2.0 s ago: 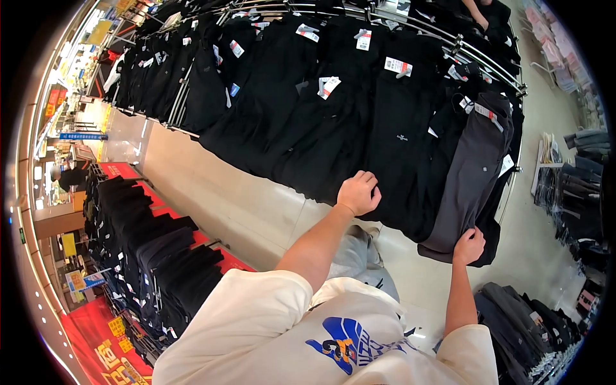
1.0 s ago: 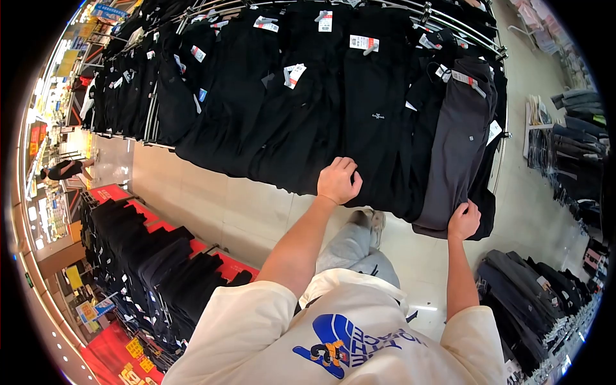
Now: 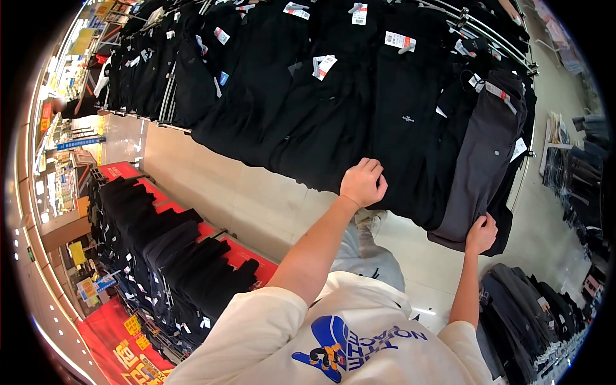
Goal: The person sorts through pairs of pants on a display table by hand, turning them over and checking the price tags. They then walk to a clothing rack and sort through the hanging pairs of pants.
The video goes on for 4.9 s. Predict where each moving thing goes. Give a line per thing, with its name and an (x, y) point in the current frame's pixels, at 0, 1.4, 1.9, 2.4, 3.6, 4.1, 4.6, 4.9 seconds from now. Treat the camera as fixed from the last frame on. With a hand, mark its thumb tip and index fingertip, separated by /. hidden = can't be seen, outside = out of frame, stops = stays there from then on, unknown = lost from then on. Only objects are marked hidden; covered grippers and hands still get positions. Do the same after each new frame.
black pants with small logo: (320, 112) (326, 116) (306, 110) (303, 130) (319, 172) (322, 184) (323, 131) (315, 93)
left hand: (380, 176)/(381, 171) (389, 186)/(386, 167) (360, 172)/(366, 159) (267, 145)/(284, 111) (280, 170)/(286, 163) (317, 209)/(318, 193) (312, 252)/(309, 243) (287, 211)/(271, 200)
right hand: (485, 216)/(487, 213) (333, 80)/(346, 79) (328, 51)/(341, 50) (312, 54)/(320, 50) (334, 129)/(343, 121) (315, 160)/(315, 138) (335, 33)/(334, 27) outside

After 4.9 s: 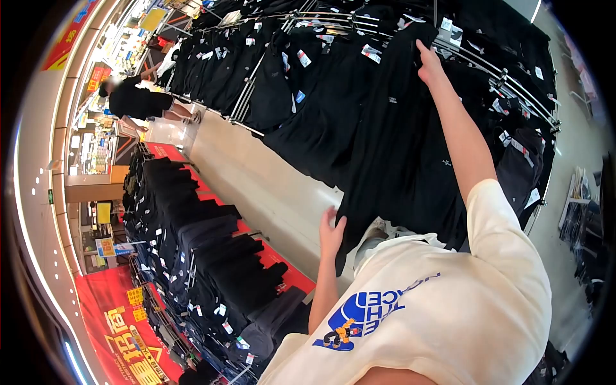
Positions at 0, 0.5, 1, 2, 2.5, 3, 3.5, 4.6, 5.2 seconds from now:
left hand: (345, 217)/(332, 207) (376, 226)/(356, 211) (388, 203)/(380, 180) (387, 199)/(379, 188) (374, 207)/(384, 190) stops
right hand: (414, 39)/(416, 39) (421, 185)/(418, 183) (443, 181)/(453, 174) (431, 214)/(433, 211) (428, 203)/(429, 213) stops

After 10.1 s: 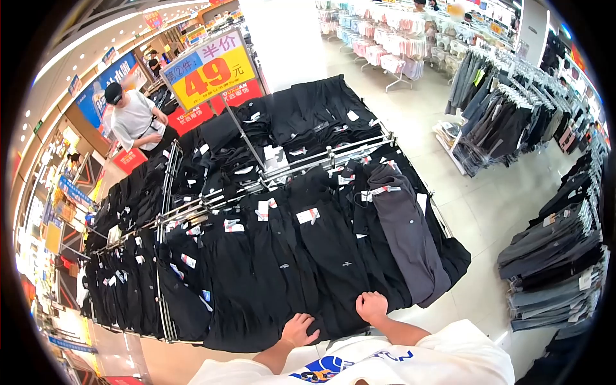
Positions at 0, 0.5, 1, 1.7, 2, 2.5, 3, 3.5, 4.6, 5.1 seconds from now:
black pants with white logo: (338, 265) (338, 265) (338, 265) (338, 265) (338, 265) (338, 265) (340, 260) (336, 281) (338, 304) (323, 302)
left hand: (319, 331)/(314, 319) (318, 329)/(313, 319) (317, 329)/(312, 319) (316, 329)/(310, 318) (316, 329)/(310, 318) (314, 328)/(309, 318) (313, 328)/(308, 318) (314, 321)/(311, 316) (326, 323)/(335, 295) (314, 311)/(316, 297)
right hand: (361, 297)/(365, 300) (360, 296)/(364, 300) (360, 296)/(364, 300) (359, 295)/(362, 299) (357, 294)/(362, 298) (331, 245)/(338, 227) (321, 220)/(335, 214) (327, 264)/(329, 264) (323, 302)/(310, 296) (328, 287)/(317, 285)

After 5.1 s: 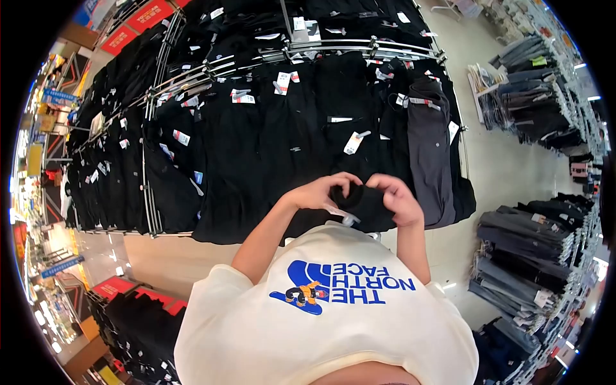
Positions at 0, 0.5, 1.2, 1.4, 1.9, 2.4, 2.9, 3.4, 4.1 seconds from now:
black pants with white logo: (354, 209) (347, 197) (352, 204) (372, 209) (428, 218) (423, 181) (377, 131) (359, 140) (359, 140)
black pants with size label: (356, 162) (356, 162) (356, 162) (356, 162) (352, 173) (336, 165) (263, 199) (315, 193) (449, 217)
left hand: (339, 216)/(346, 200) (330, 200)/(337, 174) (338, 186)/(345, 162) (338, 150)/(333, 136) (348, 145)/(332, 127) (306, 150)/(306, 140) (217, 179)/(215, 165) (291, 174)/(285, 165) (440, 174)/(437, 157)
right hand: (384, 200)/(364, 191) (375, 170)/(372, 158) (393, 196)/(387, 179) (421, 205)/(416, 183) (483, 257)/(481, 234) (484, 168)/(477, 148) (388, 30)/(394, 31) (358, 178)/(356, 168) (377, 224)/(369, 192)

